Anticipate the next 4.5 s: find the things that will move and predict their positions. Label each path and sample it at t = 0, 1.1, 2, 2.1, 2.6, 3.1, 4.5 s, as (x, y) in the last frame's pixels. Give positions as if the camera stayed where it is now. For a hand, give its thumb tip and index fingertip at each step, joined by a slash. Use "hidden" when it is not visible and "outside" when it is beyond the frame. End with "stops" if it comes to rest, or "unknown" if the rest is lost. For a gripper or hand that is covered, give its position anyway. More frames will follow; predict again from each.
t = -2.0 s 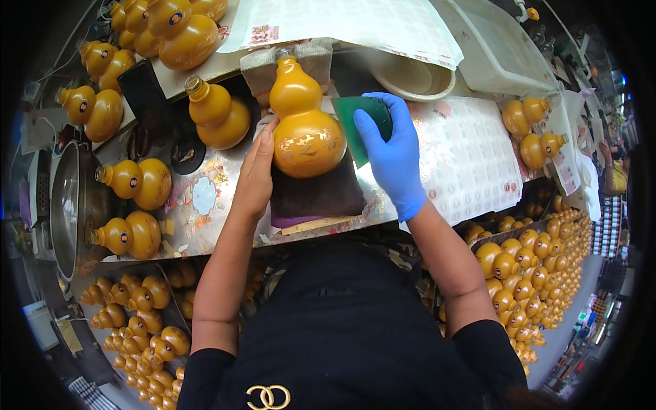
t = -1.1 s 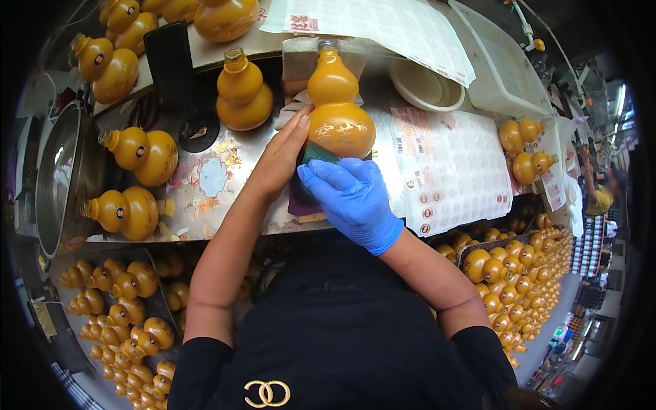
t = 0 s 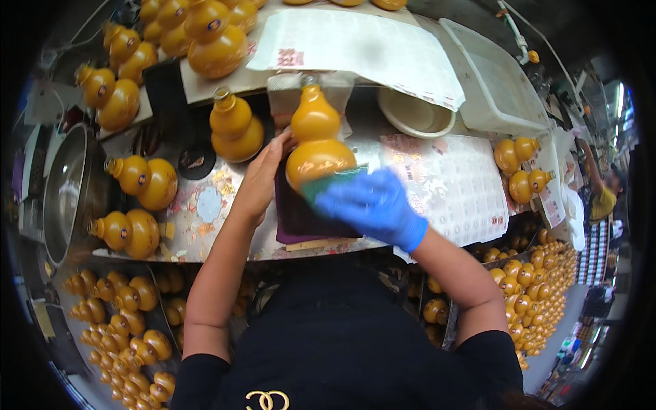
yellow gourd-shaped bottle: (319, 147) (296, 147) (312, 152) stops
green squeegee card: (328, 186) (466, 238) (350, 133) (331, 139) hidden (467, 315) (398, 252)
left hand: (273, 140)/(289, 133) (228, 163)/(238, 146) (279, 126)/(272, 104) (293, 111)/(285, 87) (491, 264)/(507, 231) (401, 332)/(438, 298) (221, 180)/(190, 145)
right hand: (341, 207)/(326, 205) (484, 229)/(481, 230) (293, 125)/(301, 104) (289, 119)/(301, 80) unknown

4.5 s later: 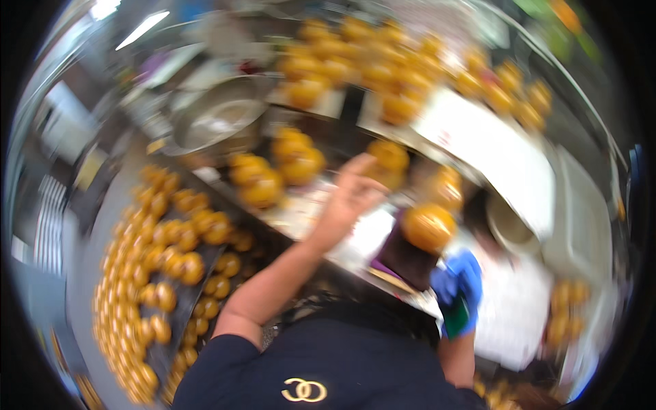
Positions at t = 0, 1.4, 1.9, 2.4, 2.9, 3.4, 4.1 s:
green squeegee card: (455, 317) (464, 251) stops
left hand: (379, 195)/(371, 158) (449, 192)/(449, 187) (447, 188)/(450, 190) (449, 192)/(452, 192) (449, 193)/(450, 191) (451, 187)/(452, 191) (448, 192)/(448, 196)
right hand: (462, 264)/(448, 272) (457, 198)/(450, 203) (460, 196)/(451, 205) (456, 197)/(450, 206) (454, 196)/(450, 208) (459, 194)/(450, 207) (452, 198)/(451, 208)

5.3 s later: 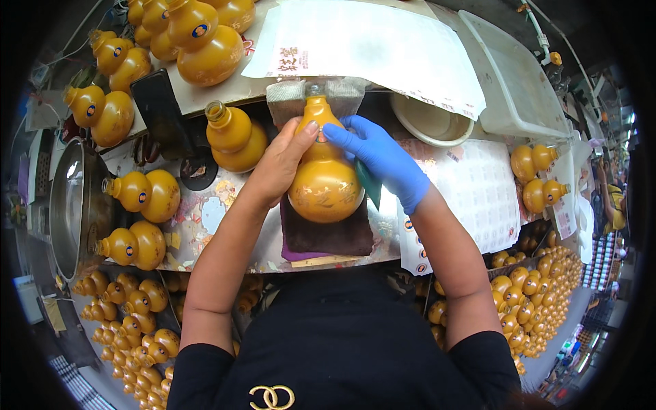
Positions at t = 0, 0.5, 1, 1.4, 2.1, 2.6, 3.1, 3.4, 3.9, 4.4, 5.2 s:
yellow gourd-shaped bottle: (324, 167) (324, 167) (325, 165) (324, 167) (323, 164) (325, 162) (324, 165) (325, 165) (327, 193) (179, 359) hidden
green squeegee card: (369, 183) (367, 179) (374, 137) (334, 112) (329, 164) (340, 159) (334, 114) (331, 101) (422, 151) (363, 156) (281, 253)
small round blue logo decal: (321, 134) (321, 135) (324, 133) (322, 136) (324, 132) (323, 132) (322, 135) (324, 134) (341, 174) (185, 367) hidden
left hand: (313, 122)/(325, 122) (308, 113)/(326, 121) (321, 131)/(320, 123) (327, 143)/(321, 121) (320, 130)/(326, 121) (304, 121)/(321, 118) (291, 114)/(321, 119) (305, 111)/(328, 119) (329, 121)/(332, 119) (147, 362)/(137, 331) (230, 253)/(232, 250)
right hand: (329, 130)/(330, 135) (330, 120)/(328, 139) (389, 105)/(364, 113) (331, 108)/(328, 99) (351, 174)/(341, 174) (354, 164)/(347, 160) (333, 109)/(328, 93) (331, 99)/(326, 81) (424, 163)/(425, 145) (378, 160)/(372, 138) (277, 254)/(281, 241)

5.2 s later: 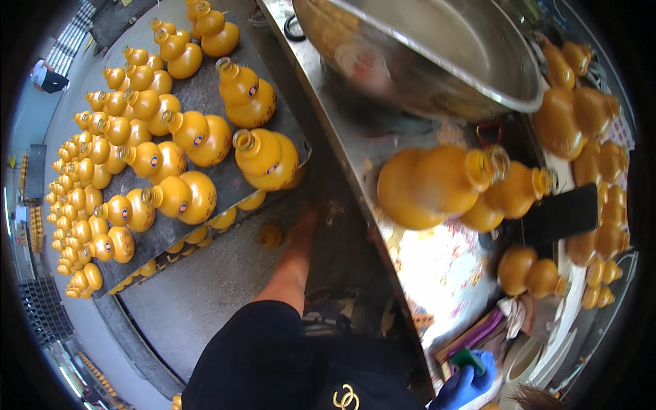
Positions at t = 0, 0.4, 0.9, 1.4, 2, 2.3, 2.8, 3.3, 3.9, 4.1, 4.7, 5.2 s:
green squeegee card: (466, 361) (473, 334) (468, 300) (471, 333) (466, 381) (464, 391) (464, 389) (468, 387) (458, 405) (463, 401) (469, 377) (463, 385)
yellow gourd-shaped bottle: hidden hidden (152, 112) (147, 96) outside outside outside outside (573, 357) (515, 364) (514, 332) (512, 329)
left hand: (320, 203)/(321, 201) (324, 223)/(319, 219) (150, 91)/(142, 86) (137, 86)/(135, 82) outside outside outside outside unknown
right hand: (471, 363)/(474, 355) (478, 338)/(481, 327) (482, 311)/(487, 298) (479, 337)/(489, 320) (465, 385)/(478, 379) (465, 394)/(476, 388) (465, 393)/(475, 387) (475, 391)/(481, 380) (490, 382)/(512, 360) (492, 378)/(522, 349) (510, 351)/(510, 334) (489, 378)/(496, 371)

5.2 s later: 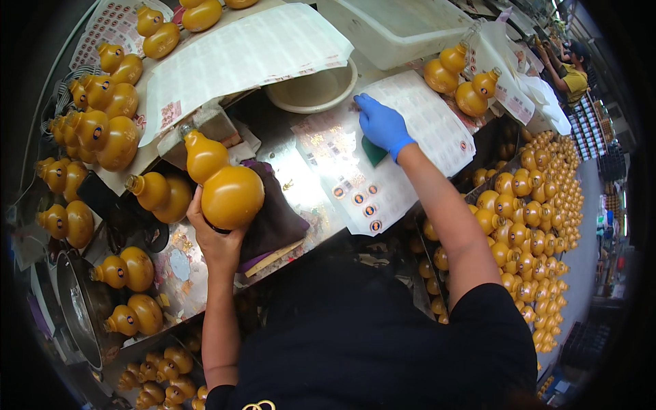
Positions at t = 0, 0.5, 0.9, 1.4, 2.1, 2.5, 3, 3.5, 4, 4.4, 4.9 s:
green squeegee card: (373, 151) (431, 225) (429, 223) (345, 213) (420, 222) (427, 213) (285, 229) (304, 219) (305, 222) (304, 225) (253, 215)
barcode label decal: hidden (415, 185) (415, 185) (415, 187) (415, 188) (407, 174) (228, 211) (237, 203) (235, 201) (237, 201) (229, 195)
left hand: (248, 215)/(200, 187) (244, 211)/(197, 185) (250, 215)/(198, 184) (249, 216)/(194, 185) (241, 217)/(196, 187) (249, 217)/(199, 186) (254, 218)/(204, 186) (220, 203)/(207, 178) (231, 214)/(210, 182) (232, 217)/(210, 182) (228, 212)/(208, 181)
right hand: (361, 114)/(356, 102) (434, 188)/(432, 189) (429, 192)/(426, 191) (306, 173)/(304, 174) (428, 188)/(423, 199) (418, 169)/(418, 170) (235, 196)/(240, 194) (241, 184)/(252, 164) (246, 201)/(248, 168) (248, 201)/(249, 168) (257, 224)/(258, 197)

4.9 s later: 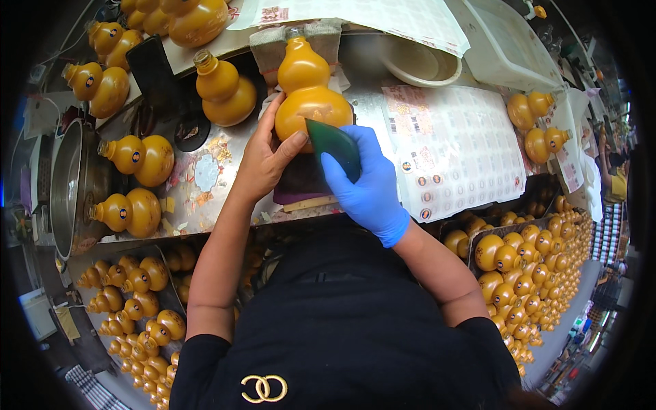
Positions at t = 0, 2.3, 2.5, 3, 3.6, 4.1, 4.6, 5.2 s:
green squeegee card: (332, 147) (357, 174) (369, 161) (369, 135) (312, 127) (347, 130) (355, 131) (305, 161)
barcode label decal: (314, 116) (318, 133) (318, 132) (319, 133) (317, 133) (315, 133) (318, 131) (321, 128)
left hand: (307, 132)/(288, 95) (308, 122)/(283, 95) (291, 110)/(279, 92) (290, 100)/(282, 87) (286, 126)/(280, 96) (305, 126)/(277, 86) (296, 111)/(282, 88) (281, 100)/(291, 86)
right hand: (332, 157)/(345, 131) (328, 118)/(333, 102) (341, 102)/(334, 97) (367, 91)/(339, 111) (333, 136)/(309, 116) (342, 136)/(357, 116) (348, 136)/(367, 115) (323, 182)/(301, 171)

